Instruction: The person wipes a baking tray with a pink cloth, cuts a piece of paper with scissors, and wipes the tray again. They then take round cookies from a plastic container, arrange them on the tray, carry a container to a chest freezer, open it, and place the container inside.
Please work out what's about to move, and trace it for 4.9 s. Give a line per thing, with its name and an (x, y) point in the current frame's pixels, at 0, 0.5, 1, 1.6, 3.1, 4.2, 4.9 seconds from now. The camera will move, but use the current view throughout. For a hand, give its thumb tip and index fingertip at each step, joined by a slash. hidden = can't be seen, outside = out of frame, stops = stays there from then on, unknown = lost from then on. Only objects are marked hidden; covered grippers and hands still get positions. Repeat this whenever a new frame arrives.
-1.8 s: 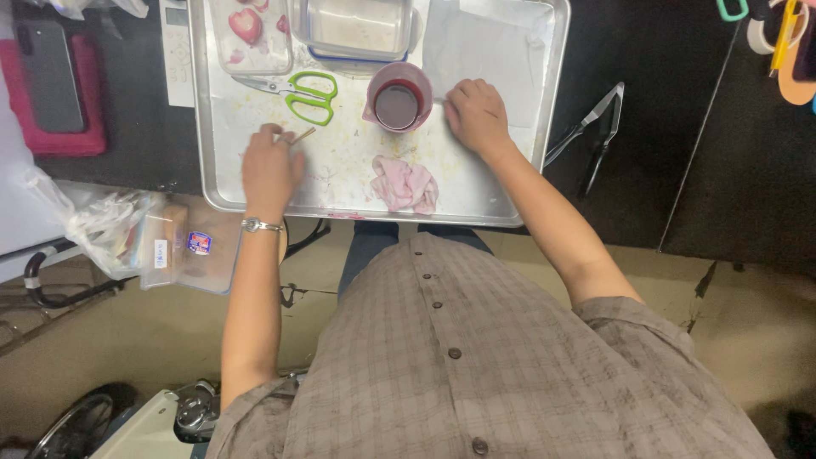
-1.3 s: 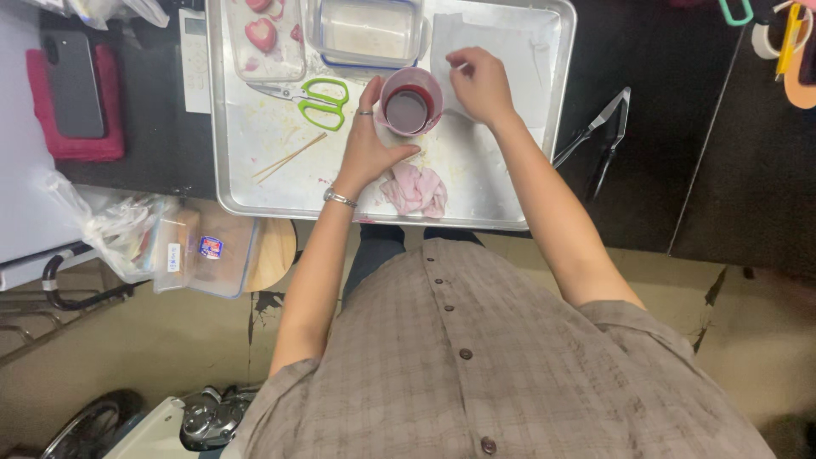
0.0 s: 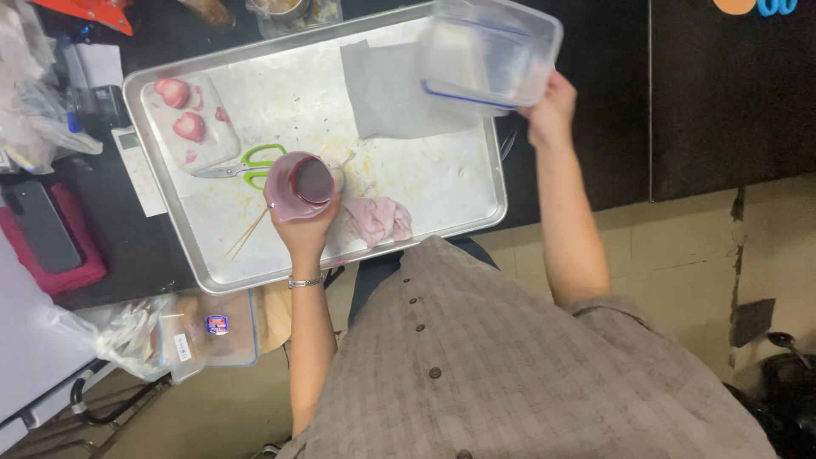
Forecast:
pink plastic measuring cup: (301, 186) (472, 60) (567, 18) (555, 25) stops
empty clear container with blue-rimmed lid: (490, 55) (659, 88) (652, 95) stops
pink cloth: (379, 221) (379, 221) (379, 221) (403, 216) (300, 224) stops
green-handled scissors: (245, 168) (245, 168) (245, 168) (245, 168) (245, 168) (245, 168) (380, 92)
pair of wooden skewers: (249, 232) (249, 232) (249, 232) (249, 232) (249, 232) (259, 214) (243, 225)
left hand: (341, 193)/(290, 168) (507, 90)/(469, 26) (573, 61)/outside (400, 225)/(390, 203) (380, 87)/(350, 39) (230, 254)/(226, 239) (215, 260)/(213, 259)
right hand: (521, 73)/(521, 63) (671, 117)/(672, 108) (648, 152)/(642, 148) (403, 146)/(399, 125) (392, 78)/(410, 5) (280, 164)/(264, 153) (359, 137)/(351, 116)

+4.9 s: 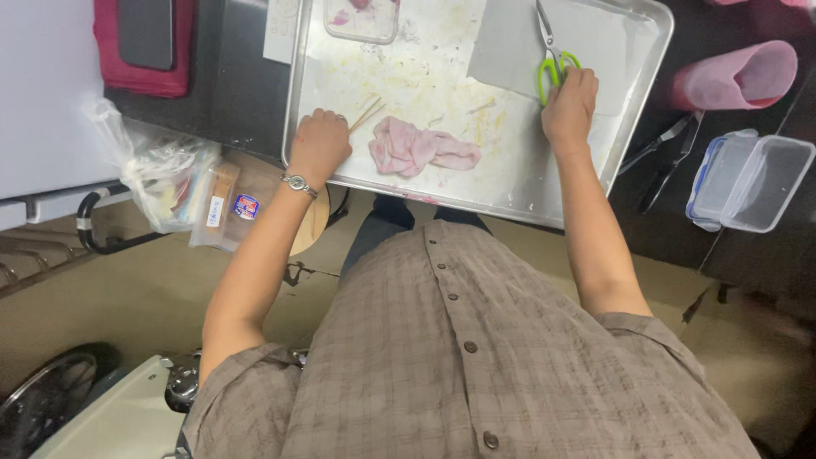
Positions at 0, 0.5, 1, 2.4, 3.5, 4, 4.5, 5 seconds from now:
pink cloth: (418, 148) (413, 154) (538, 153) (382, 126) (395, 91) (360, 124) (347, 108) (368, 183)
green-handled scissors: (552, 57) (556, 74) stops
pair of wooden skewers: (362, 116) (475, 64) (517, 57) stops
left hand: (341, 135)/(339, 133) (477, 78)/(465, 77) (443, 58)/(437, 53) (282, 102)/(277, 83) (273, 98)/(270, 80) (270, 96)/(268, 79) (266, 96)/(266, 80) (271, 104)/(269, 88)
right hand: (554, 87)/(563, 63) (426, 168)/(428, 150) (556, 163)/(583, 144) (393, 107)/(398, 92) (359, 98)/(358, 78) (325, 131)/(310, 112) (310, 134)/(297, 120) (368, 188)/(358, 180)

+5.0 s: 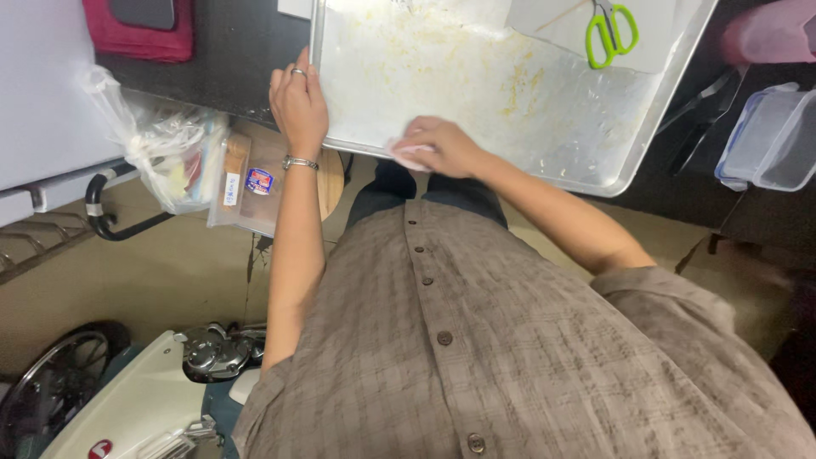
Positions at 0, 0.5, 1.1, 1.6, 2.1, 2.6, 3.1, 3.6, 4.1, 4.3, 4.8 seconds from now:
pink cloth: (409, 153) (416, 163) (415, 125) (459, 126) (437, 115) (461, 136) (562, 78) (610, 141) (560, 176) (517, 167) (416, 170)
left hand: (312, 69)/(307, 50) (313, 70)/(308, 49) (315, 72)/(312, 52) (317, 71)/(313, 50) (319, 71)/(315, 50) (320, 71)/(316, 51) (318, 70)/(313, 49) (320, 74)/(314, 54) (320, 79)/(314, 58) (321, 79)/(315, 58) (327, 77)/(323, 54)
right hand: (419, 161)/(408, 152) (428, 168)/(419, 156) (428, 144)/(420, 131) (447, 166)/(432, 159) (454, 116)/(440, 97) (474, 145)/(456, 135) (549, 91)/(546, 80) (595, 152)/(599, 147) (563, 188)/(569, 182) (532, 174)/(538, 170) (439, 183)/(439, 180)

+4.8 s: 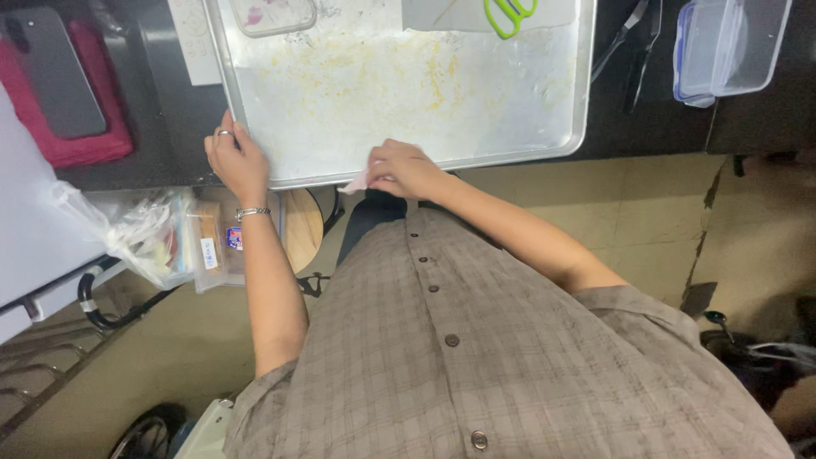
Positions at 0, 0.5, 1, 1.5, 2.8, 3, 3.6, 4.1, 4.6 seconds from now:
pink cloth: (361, 181) (487, 131) (454, 116) stops
large clear cookie container: (224, 240) (224, 240) (224, 240) (220, 236) (319, 233) (327, 239) (217, 184) (131, 137) (123, 128)
large clear lid with blue seal and label: (232, 237) (232, 237) (232, 237) (227, 236) (320, 229) (327, 235) (214, 183) (119, 136) (95, 116)
small clear cookie container: (203, 245) (203, 245) (203, 244) (213, 247) (254, 291) (270, 270) (143, 171) hidden hidden
left hand: (237, 121)/(228, 102) (237, 138)/(222, 114) (215, 264)/(173, 269) (190, 278)/(186, 290) (223, 315)/(220, 315) (242, 300)/(239, 299) (160, 234)/(142, 228) (132, 224)/(128, 221) (139, 194)/(74, 216)
right hand: (375, 185)/(373, 183) (509, 136)/(503, 129) (364, 142)/(361, 141) (221, 213)/(224, 186) (330, 212)/(332, 202) (342, 210)/(338, 197) (243, 126)/(223, 98) (93, 39)/(91, 30) (96, 17)/outside

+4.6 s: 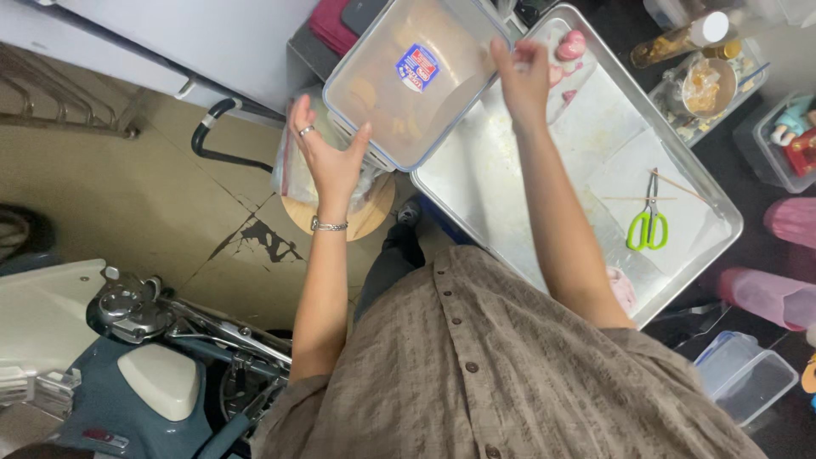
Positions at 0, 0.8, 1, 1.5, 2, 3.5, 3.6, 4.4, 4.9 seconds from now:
large clear lid with blue seal and label: (417, 68) (326, 35) (321, 30) (316, 26) stops
stack of round cookies: hidden hidden hidden hidden hidden (509, 213) (527, 234) (567, 251) (545, 191)
stack of round cookies: hidden hidden hidden hidden hidden (490, 222) (506, 239) (529, 251) (490, 230)
stack of round cookies: hidden hidden hidden hidden hidden (485, 232) (502, 248) (530, 265) (491, 246)
left hand: (374, 127)/(321, 95) (314, 69)/(308, 41) (287, 14)/(292, 1) (276, 50)/(243, 33) (354, 137)/(324, 109) (502, 196)/(518, 192) (525, 219)/(537, 214) (557, 241)/(558, 236) (510, 216)/(514, 215)
right hand: (485, 31)/(505, 33) (443, 61)/(450, 33) (421, 83)/(435, 39) (403, 39)/(410, 33) (344, 104)/(354, 77) (523, 242)/(530, 201) (542, 262)/(550, 226) (579, 273)/(593, 234) (538, 224)/(550, 180)

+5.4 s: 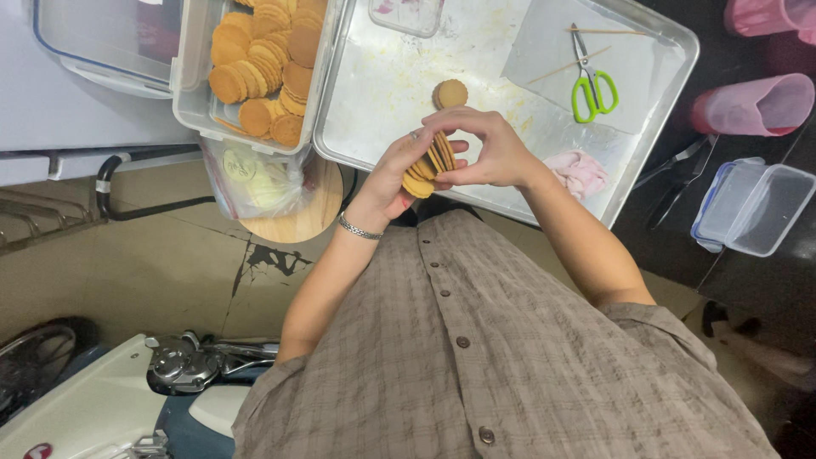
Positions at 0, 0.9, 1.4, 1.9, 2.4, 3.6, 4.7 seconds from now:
large clear cookie container: (256, 64) (256, 64) (256, 64) (256, 64) (256, 64) (256, 64) (219, 25)
large clear lid with blue seal and label: (108, 33) (108, 33) (108, 33) (108, 33) (108, 33) (212, 25) (215, 16)
stack of round cookies: (439, 153) (392, 97) stops
stack of round cookies: (418, 181) (373, 172) (391, 164) (395, 149) (418, 142) stops
left hand: (422, 131)/(449, 130) (351, 140)/(375, 135) (357, 126)/(393, 133) (365, 133)/(377, 135) (127, 95)/(103, 91) (233, 152)/(206, 114) (225, 137)/(141, 71)
right hand: (440, 178)/(428, 133) (383, 132)/(367, 85) (383, 193)/(357, 138) (394, 158)/(387, 133) (391, 87)/(399, 93) outside outside

